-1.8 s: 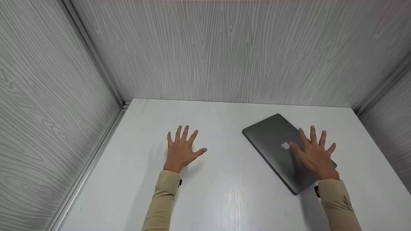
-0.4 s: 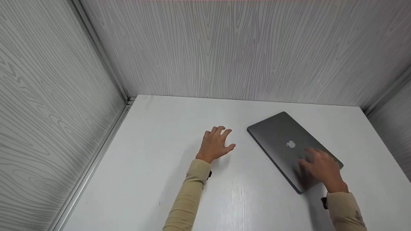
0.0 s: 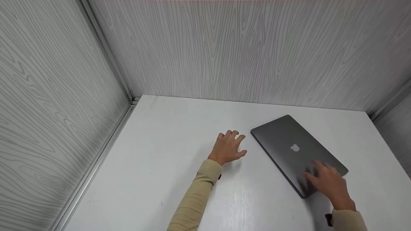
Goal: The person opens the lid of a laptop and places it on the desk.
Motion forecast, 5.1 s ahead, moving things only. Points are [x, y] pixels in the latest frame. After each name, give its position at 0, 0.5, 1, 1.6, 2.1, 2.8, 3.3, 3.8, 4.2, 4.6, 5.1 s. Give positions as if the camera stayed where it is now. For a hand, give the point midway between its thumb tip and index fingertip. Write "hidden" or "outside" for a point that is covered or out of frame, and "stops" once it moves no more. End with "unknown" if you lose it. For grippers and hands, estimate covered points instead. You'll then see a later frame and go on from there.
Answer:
gray Apple laptop: [297, 153] [297, 153] [297, 153] [297, 153] [297, 152] [297, 152] [297, 151] [294, 150] [291, 149] [288, 149] [285, 147]
left hand: [241, 140] [248, 144] [253, 141] [256, 140] [261, 141] [265, 141] [266, 140] [264, 141] [260, 143] [257, 143] [254, 143]
right hand: [304, 165] [305, 173] [300, 175] [297, 177] [297, 178] [296, 177] [297, 174] [294, 172] [293, 171] [293, 170] [292, 167]

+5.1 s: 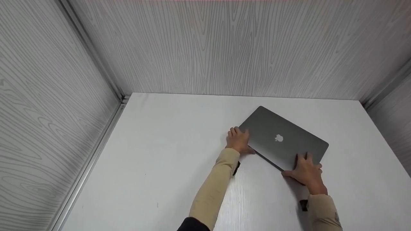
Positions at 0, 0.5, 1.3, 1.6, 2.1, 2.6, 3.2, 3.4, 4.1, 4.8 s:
gray Apple laptop: [279, 141] [274, 140] [267, 138] [268, 138] [266, 138] [258, 137] [251, 138] [249, 139] [247, 145] [247, 145]
left hand: [249, 138] [244, 140] [240, 139] [243, 139] [245, 141] [238, 143] [233, 147] [231, 148] [231, 156] [229, 157]
right hand: [287, 161] [285, 158] [281, 155] [280, 154] [278, 154] [273, 152] [267, 150] [266, 151] [266, 157] [265, 158]

